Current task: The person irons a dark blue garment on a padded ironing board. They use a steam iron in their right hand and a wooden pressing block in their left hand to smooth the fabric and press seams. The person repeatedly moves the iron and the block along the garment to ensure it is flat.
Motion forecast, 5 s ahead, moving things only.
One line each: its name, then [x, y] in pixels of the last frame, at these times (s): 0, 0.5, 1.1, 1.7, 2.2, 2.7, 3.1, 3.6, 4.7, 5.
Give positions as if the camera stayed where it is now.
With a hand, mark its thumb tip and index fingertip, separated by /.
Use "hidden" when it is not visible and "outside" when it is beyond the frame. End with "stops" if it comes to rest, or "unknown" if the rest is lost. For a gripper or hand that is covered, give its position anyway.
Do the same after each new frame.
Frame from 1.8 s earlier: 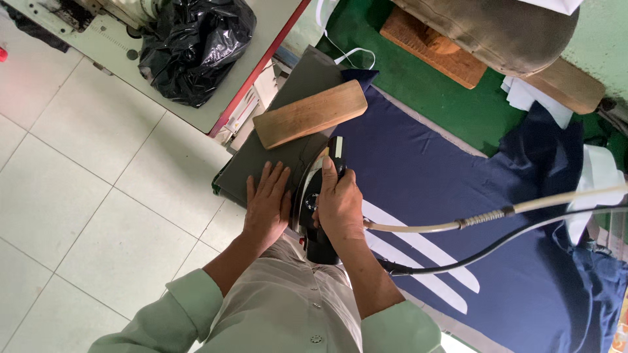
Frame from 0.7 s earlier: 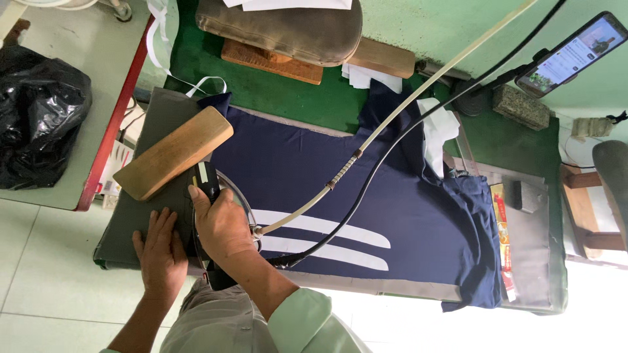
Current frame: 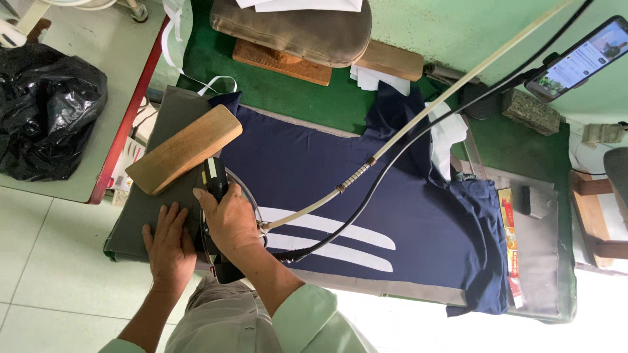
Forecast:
black and silver steam iron: [228, 221] [227, 220] [227, 221] [224, 223] [229, 222] [239, 226] [239, 228] [231, 223] [236, 227] [274, 227]
left hand: [183, 231]/[186, 211] [184, 231]/[185, 213] [185, 231]/[186, 214] [185, 234]/[188, 215] [182, 232]/[186, 215] [181, 234]/[183, 215] [208, 243]/[198, 220] [218, 251]/[197, 226] [213, 157]/[196, 119] [221, 150]/[218, 117]
right hand: [199, 189]/[226, 194] [196, 188]/[224, 197] [197, 189]/[224, 198] [198, 190]/[224, 201] [210, 192]/[235, 199] [217, 197]/[241, 208] [215, 206]/[244, 210] [210, 209]/[233, 206] [211, 219]/[237, 208] [255, 217]/[277, 213]

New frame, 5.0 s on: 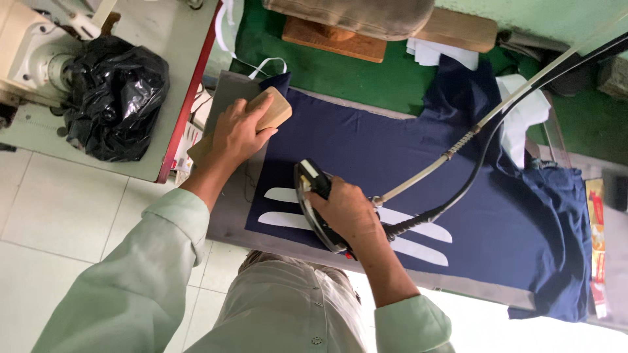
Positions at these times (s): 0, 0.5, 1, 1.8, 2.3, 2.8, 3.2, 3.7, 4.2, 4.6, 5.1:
black and silver steam iron: [326, 208] [371, 214] [418, 228] [379, 203] [361, 200] [339, 199] [328, 199] [315, 200] [306, 195] [297, 194] [302, 191]
wooden pressing block: [239, 127] [280, 195] [304, 203] [251, 203] [260, 157] [253, 151] stops
left hand: [273, 131]/[271, 97] [307, 216]/[326, 199] [330, 224]/[347, 211] [287, 206]/[292, 180] [293, 164]/[300, 138] [255, 204]/[259, 190] [260, 204]/[262, 195] [251, 207]/[253, 194] [278, 227]/[252, 203] [283, 232]/[254, 204] [286, 235]/[252, 209]
right hand: [308, 197]/[329, 195] [359, 196]/[376, 202] [403, 221]/[420, 221] [356, 211]/[365, 195] [338, 209]/[348, 193] [316, 212]/[325, 192] [307, 210]/[316, 192] [290, 210]/[302, 192] [278, 204]/[292, 188] [270, 197]/[290, 190] [280, 194]/[293, 191]

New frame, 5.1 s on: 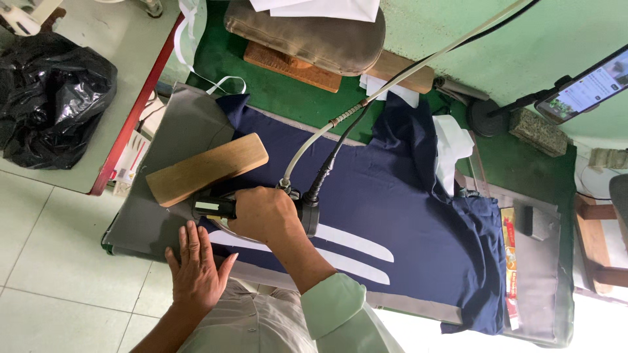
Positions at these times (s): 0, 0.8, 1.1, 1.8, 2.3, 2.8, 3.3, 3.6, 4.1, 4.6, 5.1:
black and silver steam iron: [255, 213] [256, 212] [256, 213] [253, 216] [250, 217] [253, 217] [253, 217] [254, 217] [256, 218] [283, 227] [323, 242]
wooden pressing block: [207, 170] [207, 170] [207, 170] [207, 170] [207, 170] [207, 170] [207, 170] [207, 170] [207, 170] [215, 170] [224, 175]
left hand: [236, 257]/[201, 228] [234, 257]/[197, 230] [235, 257]/[198, 230] [240, 275]/[216, 244] [239, 272]/[219, 242] [238, 271]/[221, 242] [238, 273]/[223, 244] [238, 274]/[223, 244] [238, 276]/[222, 245] [219, 192]/[213, 161] [240, 191]/[252, 161]
right hand: [231, 215]/[246, 212] [233, 214]/[248, 210] [233, 214]/[247, 211] [227, 219]/[242, 209] [227, 225]/[239, 210] [227, 224]/[240, 210] [231, 222]/[240, 208] [230, 223]/[239, 207] [231, 219]/[245, 208] [257, 225]/[271, 214] [301, 234]/[315, 226]

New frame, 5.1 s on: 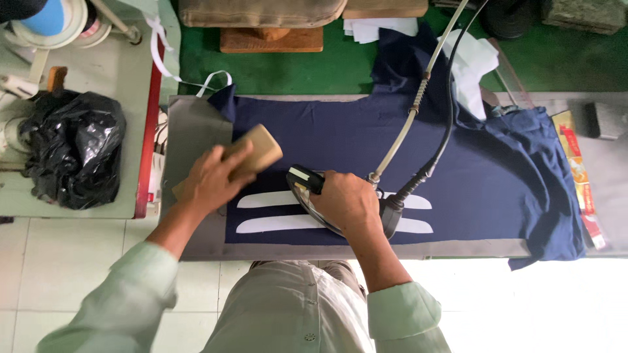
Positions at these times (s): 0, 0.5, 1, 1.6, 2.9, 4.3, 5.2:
black and silver steam iron: [338, 201] [370, 201] [414, 200] [452, 207] [364, 187] [398, 200] [444, 212]
wooden pressing block: [228, 164] [267, 197] [306, 204] [290, 204] [258, 169] stops
left hand: [249, 176]/[249, 143] [287, 215]/[300, 188] [332, 224]/[340, 195] [319, 213]/[316, 182] [285, 171]/[275, 140] [434, 250]/[427, 246] [339, 193]/[343, 185]
right hand: [312, 198]/[327, 188] [348, 189]/[365, 183] [392, 189]/[406, 182] [427, 207]/[438, 193] [353, 199]/[355, 182] [375, 197]/[381, 180] [430, 210]/[442, 201]

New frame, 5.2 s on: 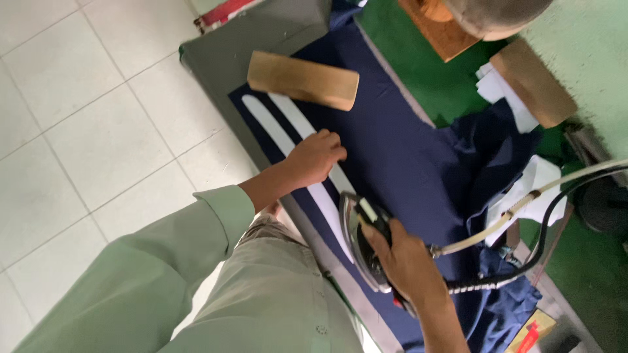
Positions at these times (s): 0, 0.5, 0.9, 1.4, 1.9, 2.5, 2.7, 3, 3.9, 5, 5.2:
black and silver steam iron: [375, 247] [371, 231] [372, 229] [357, 203] [337, 176] [339, 188] [358, 207] [370, 225] [376, 240] [317, 149] [305, 125]
wooden pressing block: [303, 80] [303, 80] [303, 80] [303, 80] [303, 80] [303, 80] [303, 80] [303, 80] [303, 80] [337, 63] [324, 56]
left hand: [331, 161]/[340, 159] [336, 162]/[340, 166] [334, 161]/[339, 163] [311, 172]/[306, 137] [298, 172]/[289, 138] [313, 168]/[315, 161] [324, 170]/[322, 158] [331, 184]/[333, 165] [341, 188]/[338, 177] [319, 75]/[331, 43] [279, 48]/[279, 24]
right hand: [367, 231]/[384, 242] [364, 218]/[378, 233] [364, 214]/[381, 229] [348, 181]/[365, 192] [326, 151]/[346, 166] [335, 165]/[355, 182] [354, 182]/[370, 201] [373, 206]/[386, 224] [377, 222]/[390, 236] [307, 127]/[329, 145] [294, 103]/[317, 120]

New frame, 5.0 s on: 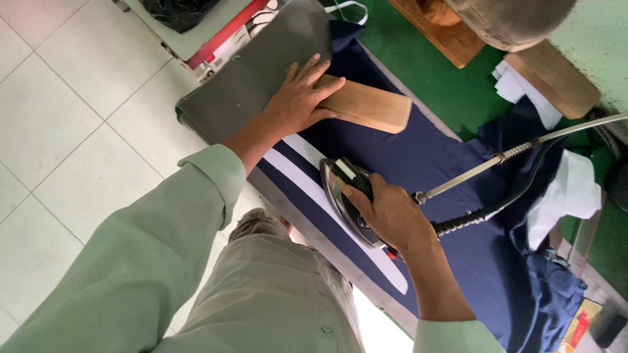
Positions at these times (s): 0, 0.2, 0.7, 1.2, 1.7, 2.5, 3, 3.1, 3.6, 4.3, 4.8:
black and silver steam iron: [359, 204] [343, 183] [297, 157] [290, 145] [293, 146] [288, 141] [286, 139] [279, 143] [291, 159] [283, 154] [270, 143]
left hand: [337, 114]/[347, 80] [294, 99]/[289, 72] [255, 144]/[244, 115] [251, 142]/[243, 114] [251, 140]/[246, 110] [249, 141]/[243, 112] [246, 143]/[238, 121] [245, 155]/[234, 128] stops
right hand: [348, 187]/[367, 193] [329, 164]/[352, 171] [279, 133]/[308, 146] [255, 116]/[290, 132] [262, 114]/[294, 132] [256, 108]/[288, 132] [254, 111]/[283, 128] [247, 123]/[274, 137] [266, 129]/[295, 138] [269, 126]/[303, 141] [250, 112]/[283, 128]

